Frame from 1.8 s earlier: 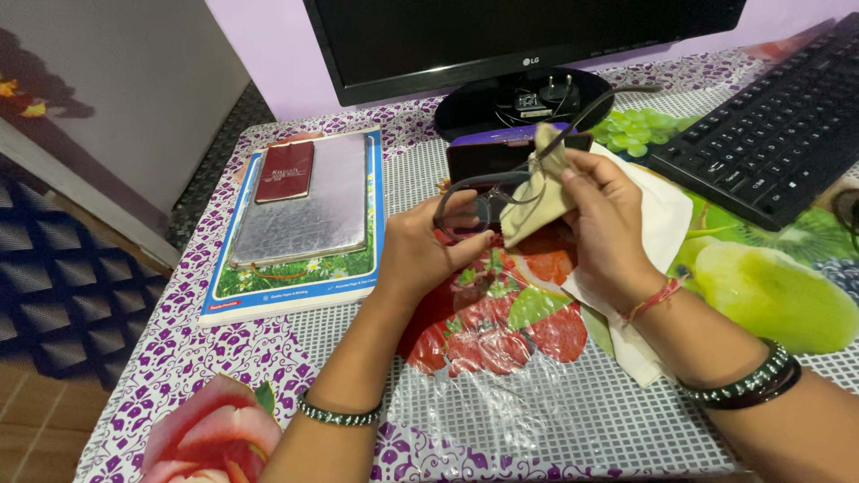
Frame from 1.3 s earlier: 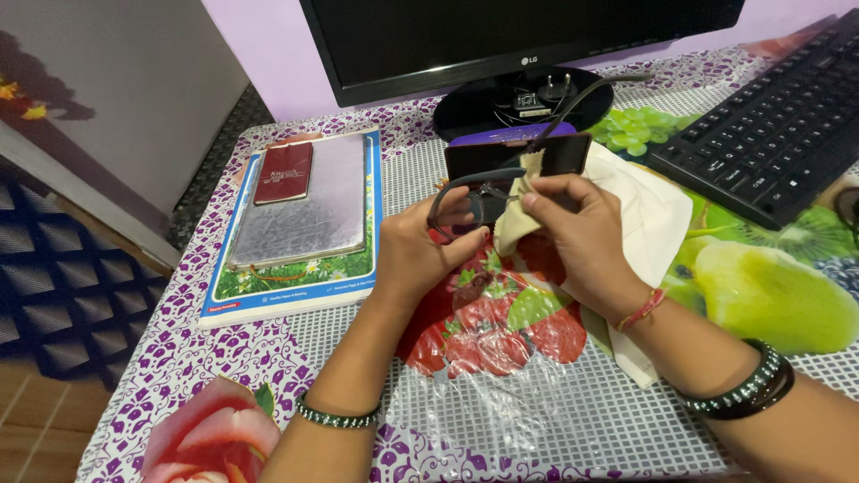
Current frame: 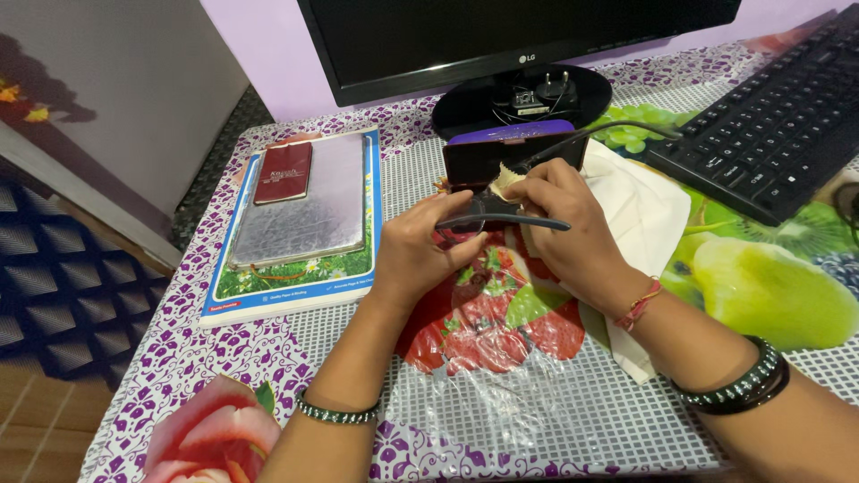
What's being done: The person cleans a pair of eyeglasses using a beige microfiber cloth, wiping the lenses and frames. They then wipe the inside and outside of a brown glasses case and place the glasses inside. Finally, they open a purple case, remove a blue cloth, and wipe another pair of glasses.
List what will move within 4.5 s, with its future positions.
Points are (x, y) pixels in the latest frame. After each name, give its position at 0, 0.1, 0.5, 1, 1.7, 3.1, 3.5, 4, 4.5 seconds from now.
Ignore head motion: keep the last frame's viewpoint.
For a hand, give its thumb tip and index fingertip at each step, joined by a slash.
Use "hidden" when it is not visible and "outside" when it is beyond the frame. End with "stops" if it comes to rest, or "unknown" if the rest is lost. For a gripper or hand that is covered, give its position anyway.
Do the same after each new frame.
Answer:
grey-framed eyeglasses: (491, 196) (491, 196) (489, 195) (488, 191) (489, 191) (500, 207) (485, 191) (497, 214) (487, 192)
beige microfiber cloth: (509, 184) (509, 186) (509, 174) (512, 185) (505, 196) (512, 212) (542, 191) (506, 199) (527, 216)
left hand: (482, 234)/(464, 192) (482, 235)/(464, 194) (481, 233)/(464, 192) (478, 232)/(461, 190) (483, 233)/(465, 190) (492, 241)/(482, 203) (479, 227)/(462, 186) (485, 247)/(484, 199) (480, 235)/(468, 189)
right hand: (527, 211)/(512, 194) (529, 211)/(514, 196) (530, 204)/(514, 180) (525, 202)/(529, 194) (513, 223)/(509, 209) (517, 219)/(522, 209) (549, 189)/(553, 178) (516, 212)/(520, 197) (534, 213)/(536, 207)

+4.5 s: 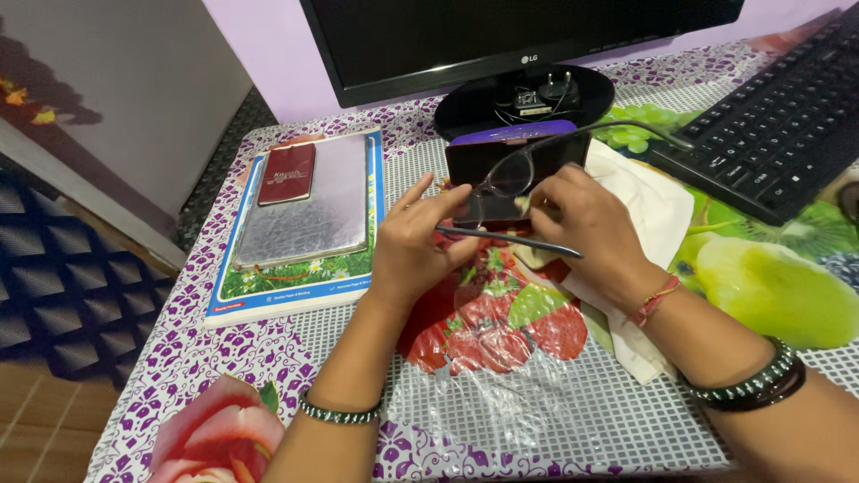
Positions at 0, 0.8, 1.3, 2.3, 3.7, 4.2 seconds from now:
beige microfiber cloth: (526, 215) (509, 193) (524, 191) (518, 194) (505, 177) (550, 198)
left hand: (479, 233)/(467, 187) (493, 239)/(480, 200) (484, 234)/(471, 194) (481, 233)/(466, 189) stops
right hand: (533, 211)/(536, 205) (521, 214)/(511, 194) (534, 209)/(525, 191) (524, 218)/(522, 202) (527, 214)/(509, 191) (569, 182)/(551, 171)

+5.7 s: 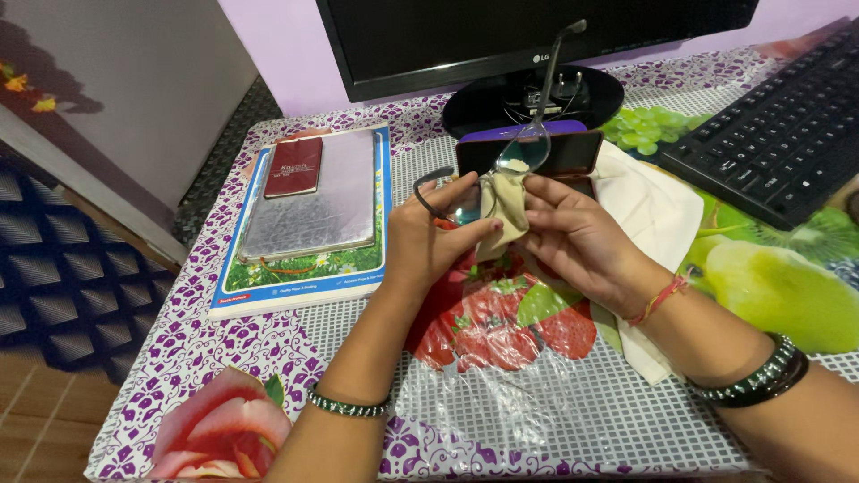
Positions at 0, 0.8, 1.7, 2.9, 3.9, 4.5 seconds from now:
grey-framed eyeglasses: (497, 172) (526, 163) (539, 164) (543, 150) (540, 157) (545, 160)
beige microfiber cloth: (502, 212) (508, 210) (525, 218) (520, 187) (526, 203) (512, 215)
left hand: (493, 225)/(469, 175) (498, 223)/(497, 174) (503, 230)/(500, 203) (490, 217)/(487, 203) stops
right hand: (528, 210)/(516, 182) (535, 196)/(515, 179) (545, 194)/(544, 181) (548, 189)/(530, 163) (546, 187)/(531, 183) (542, 188)/(508, 187)

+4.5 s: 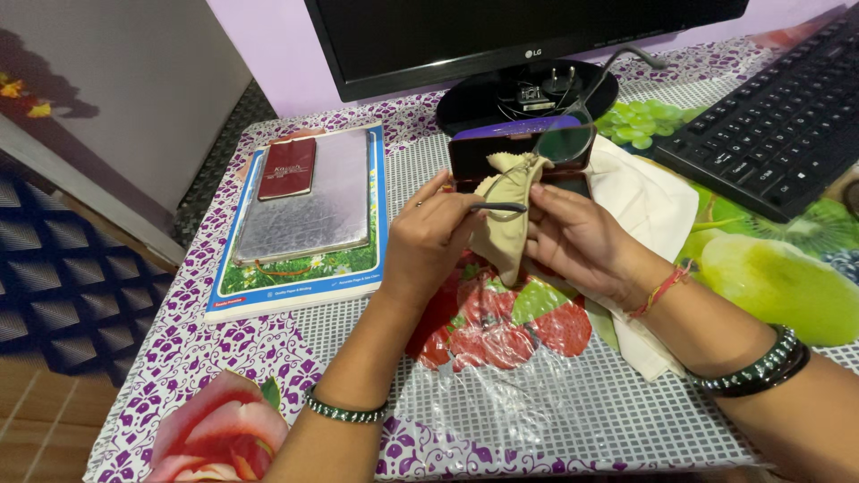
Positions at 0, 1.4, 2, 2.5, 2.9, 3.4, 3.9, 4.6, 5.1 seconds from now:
grey-framed eyeglasses: (538, 158) (515, 161) (522, 164) (525, 160) (521, 162) (521, 162) (520, 159) (475, 181) (498, 200)
beige microfiber cloth: (506, 213) (494, 213) (497, 212) (510, 189) (502, 185) (510, 194) (500, 204) (573, 167) (550, 186)
left hand: (482, 210)/(477, 201) (469, 201)/(465, 198) (483, 209)/(477, 202) (485, 210)/(478, 205) (484, 207)/(477, 203) (481, 210)/(474, 203) (471, 200)/(464, 195) (417, 181)/(409, 180) (440, 194)/(434, 183)
right hand: (536, 186)/(502, 186) (504, 233)/(493, 200) (519, 217)/(505, 187) (520, 214)/(509, 195) (504, 221)/(500, 195) (517, 221)/(516, 208) (511, 233)/(507, 233) (598, 157)/(602, 144) (552, 180)/(572, 167)

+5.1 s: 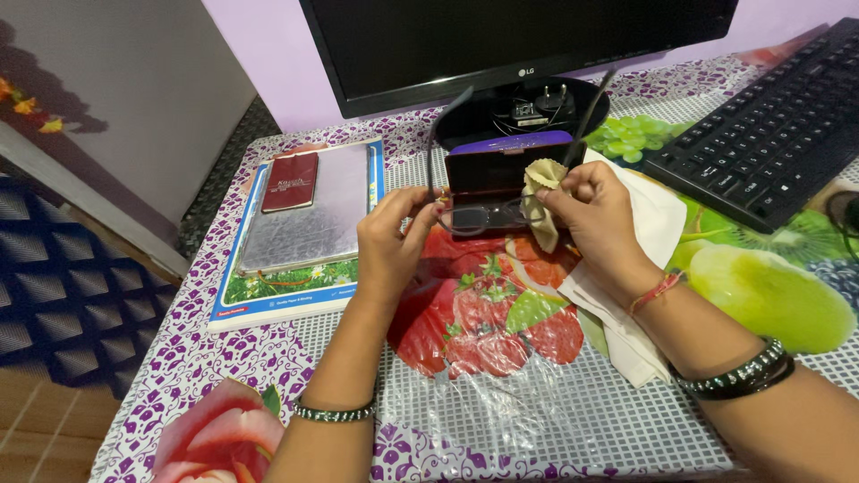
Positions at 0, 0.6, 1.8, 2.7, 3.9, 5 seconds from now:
grey-framed eyeglasses: (491, 211) (490, 212) (482, 221) (465, 219) (479, 219) (399, 187)
beige microfiber cloth: (542, 197) (515, 226) (527, 215) (547, 200) (500, 226) (530, 200)
left hand: (435, 205)/(430, 194) (482, 226)/(478, 205) (471, 219)/(471, 209) (448, 219)/(446, 213) (466, 221)/(470, 205) (396, 190)/(395, 185)
right hand: (544, 191)/(563, 179) (524, 203)/(526, 206) (531, 197)/(530, 200) (549, 180)/(551, 183) (507, 211)/(494, 205) (562, 173)/(539, 178)

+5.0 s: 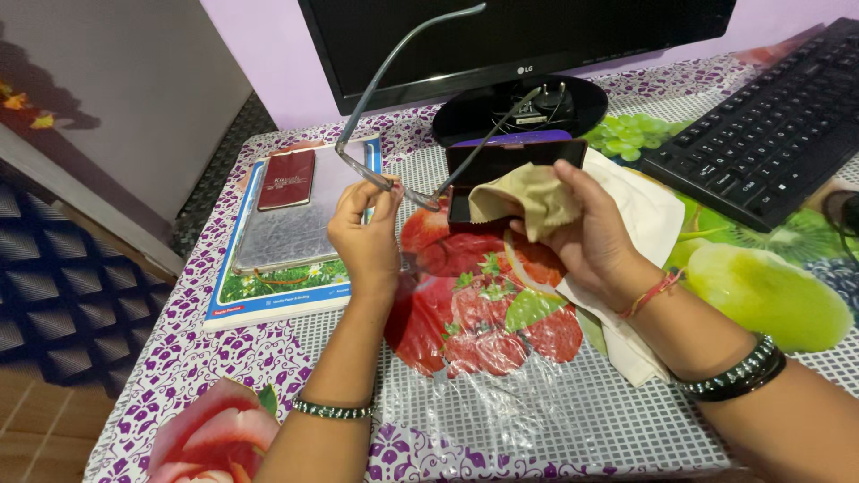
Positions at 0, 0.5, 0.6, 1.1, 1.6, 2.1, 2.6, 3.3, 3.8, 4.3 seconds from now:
grey-framed eyeglasses: (397, 185) (403, 187) (403, 188) (407, 188) (424, 196) (477, 215) (491, 224) (472, 211) (454, 204) (450, 199)
beige microfiber cloth: (529, 199) (540, 214) (527, 213) (512, 210) (531, 206) (523, 196) (525, 203) (553, 176) (594, 156) (583, 159)
left hand: (394, 188)/(393, 184) (404, 192)/(402, 183) (403, 191)/(401, 182) (406, 192)/(406, 183) (420, 199)/(418, 198) (467, 214)/(468, 201) (486, 221)/(485, 202) (464, 212)/(462, 205) (448, 204)/(446, 197) (436, 204)/(434, 196)
right hand: (562, 172)/(539, 176) (551, 189)/(559, 167) (538, 199)/(551, 142) (534, 206)/(531, 191) (541, 187)/(554, 196) (526, 193)/(535, 188) (510, 206)/(496, 203) (541, 182)/(537, 173) (588, 152)/(577, 146) (591, 156)/(577, 158)

